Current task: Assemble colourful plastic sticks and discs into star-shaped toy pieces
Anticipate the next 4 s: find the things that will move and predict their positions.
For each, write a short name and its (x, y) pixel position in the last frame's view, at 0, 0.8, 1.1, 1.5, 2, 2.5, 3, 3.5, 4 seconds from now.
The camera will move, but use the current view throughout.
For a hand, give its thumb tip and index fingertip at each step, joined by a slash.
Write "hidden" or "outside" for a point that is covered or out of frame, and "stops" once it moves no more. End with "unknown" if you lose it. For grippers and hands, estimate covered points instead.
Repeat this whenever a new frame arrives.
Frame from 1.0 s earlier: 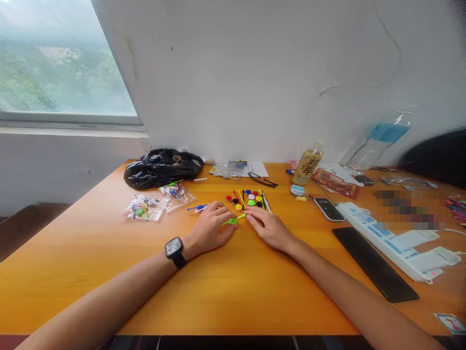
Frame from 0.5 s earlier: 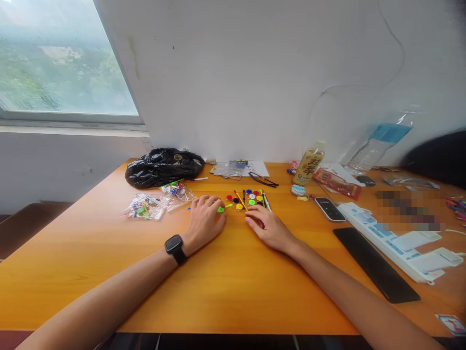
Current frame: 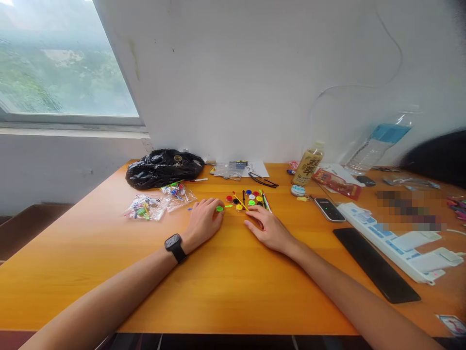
yellow plastic stick: (240, 201) (241, 202) (240, 202) (240, 203) (238, 205) (239, 206) (239, 205) (242, 211) (241, 223)
yellow plastic disc: (239, 207) (239, 207) (239, 207) (239, 207) (239, 207) (239, 207) (239, 206) (240, 212) (239, 224)
left hand: (221, 211)/(224, 209) (238, 230)/(245, 225) (237, 229)/(242, 219) (233, 223)/(235, 213) (231, 222)/(233, 207) (230, 222)/(236, 204) (230, 222)/(238, 205) (232, 223)/(238, 212) (235, 223)/(232, 227)
right hand: (247, 222)/(243, 214) (246, 223)/(243, 213) (247, 222)/(243, 212) (248, 218)/(243, 208) (250, 212)/(247, 209) (248, 213)/(245, 212) (249, 213)/(246, 209) (249, 213)/(247, 215) (245, 220)/(248, 229)

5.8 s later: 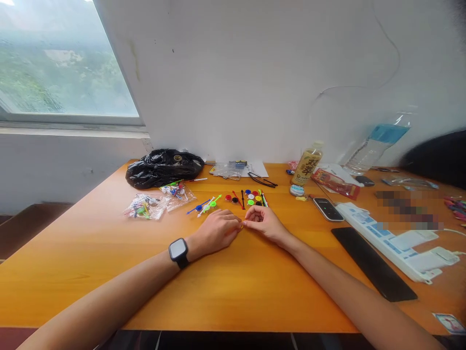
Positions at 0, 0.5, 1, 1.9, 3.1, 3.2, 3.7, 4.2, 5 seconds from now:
left hand: (239, 228)/(239, 234) (240, 228)/(239, 232) (239, 229)/(241, 224) (235, 221)/(240, 215) (238, 224)/(238, 226) (238, 224)/(239, 225) (237, 223)/(238, 226) (237, 226)/(242, 212) (241, 224)/(237, 204)
right hand: (240, 222)/(246, 220) (239, 225)/(245, 222) (246, 211)/(249, 216) (255, 204)/(257, 219) (252, 208)/(253, 217) (249, 212)/(250, 216) (248, 211)/(249, 213) (251, 206)/(251, 211) (257, 201)/(255, 217)

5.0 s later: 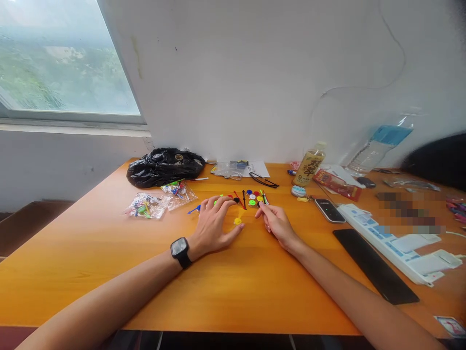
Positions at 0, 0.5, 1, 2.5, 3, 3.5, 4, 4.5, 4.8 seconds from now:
black plastic stick: (244, 199) (244, 199) (244, 199) (243, 204) (244, 213) (243, 211) (246, 220) (246, 218) (248, 216)
red plastic stick: (237, 197) (237, 197) (237, 197) (241, 203) (241, 206) (240, 207) (244, 204) stops
left hand: (243, 224)/(239, 204) (227, 207)/(223, 196) (236, 215)/(229, 202) (226, 218)/(242, 207) (241, 234)/(250, 217) (240, 231)/(243, 220) stops
right hand: (260, 201)/(257, 217) (260, 202)/(256, 216) (252, 209)/(250, 216) (245, 227)/(239, 218) (246, 226)/(246, 231) (246, 226)/(241, 222) (246, 227)/(240, 216) (246, 225)/(240, 211) (249, 220)/(246, 214)

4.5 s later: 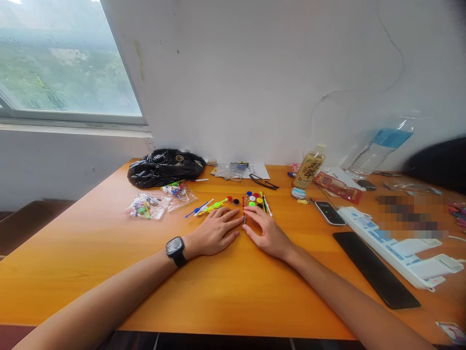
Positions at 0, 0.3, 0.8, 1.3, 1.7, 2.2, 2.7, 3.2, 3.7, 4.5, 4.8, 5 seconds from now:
black plastic stick: (245, 220) (248, 218) (253, 214) (246, 207) (247, 203) (244, 202) (243, 203) (242, 204) (244, 211) (245, 226) (243, 227) (241, 222)
black plastic disc: (236, 201) (236, 201) (236, 201) (236, 201) (236, 201) (236, 201) (236, 201) (236, 201) (238, 210) (239, 225) stops
left hand: (240, 233)/(248, 221) (239, 232)/(245, 221) (243, 245)/(252, 227) (242, 243)/(251, 226) (242, 243)/(251, 226) (242, 243)/(252, 227) (242, 243)/(251, 226) (242, 244)/(251, 228) (239, 235)/(248, 226) (237, 232)/(243, 220) (239, 232)/(243, 228) (236, 223)/(240, 226)
right hand: (245, 226)/(240, 213) (248, 221)/(245, 215) (250, 221)/(250, 221) (254, 215)/(252, 218) (255, 214)/(246, 213) (255, 215)/(244, 209) (251, 220)/(242, 208) (248, 223)/(242, 208) (252, 216)/(247, 218) (253, 223)/(256, 231) (247, 228)/(244, 230) (246, 222)/(243, 221)

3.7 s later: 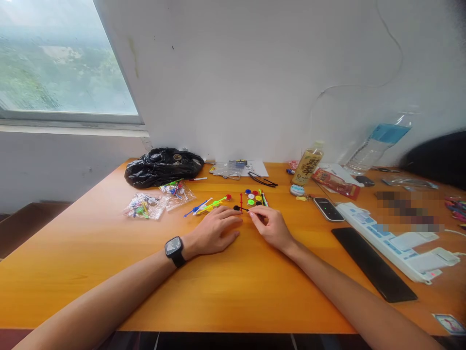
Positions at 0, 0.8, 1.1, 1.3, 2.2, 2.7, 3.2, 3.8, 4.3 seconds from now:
black plastic stick: (243, 209) (244, 224) (242, 225) (240, 220) (240, 220) (240, 222) stops
black plastic disc: (237, 208) (238, 223) stops
left hand: (238, 233)/(247, 224) (237, 230)/(242, 218) (238, 230)/(242, 226) (235, 222)/(239, 224) (232, 223)/(238, 223) (232, 223)/(240, 224) (237, 228)/(239, 230) (237, 226)/(240, 209) (233, 217)/(237, 208)
right hand: (251, 214)/(246, 216) (252, 221)/(255, 229) (246, 226)/(243, 229) (245, 220)/(242, 219) (246, 222)/(244, 223) (248, 222)/(244, 225) (247, 224)/(246, 228) (251, 210)/(251, 213) (256, 206)/(254, 215)

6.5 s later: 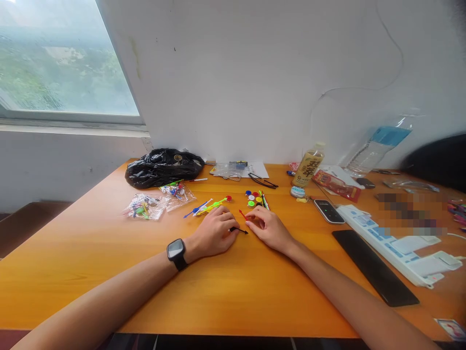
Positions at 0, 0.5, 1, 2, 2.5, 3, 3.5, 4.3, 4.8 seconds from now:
black plastic stick: (237, 229) (220, 208) (218, 204) (211, 209) stops
black plastic disc: (232, 228) hidden hidden (211, 209) stops
red plastic stick: (244, 216) (243, 214) (241, 205) (239, 212) (238, 202) (237, 206) (247, 221) (243, 219) (242, 220)
red plastic disc: (229, 197) (229, 197) (229, 197) (229, 197) (229, 197) (229, 200) (239, 222) stops
blue stick-and-disc toy piece: (196, 209) (196, 209) (185, 210) (192, 208) stops
left hand: (238, 230)/(242, 232) (222, 211)/(225, 209) (220, 208)/(221, 206) (233, 224)/(233, 227) (235, 226)/(239, 227) (236, 227)/(241, 229) (238, 228)/(239, 218) (233, 222)/(236, 222) (233, 221)/(238, 222)
right hand: (247, 221)/(245, 221) (250, 219)/(249, 221) (253, 219)/(242, 216) (254, 217)/(246, 220) (245, 224)/(237, 208) (244, 222)/(238, 215) (256, 209)/(264, 228) (248, 218)/(247, 219) (247, 220)/(246, 222)

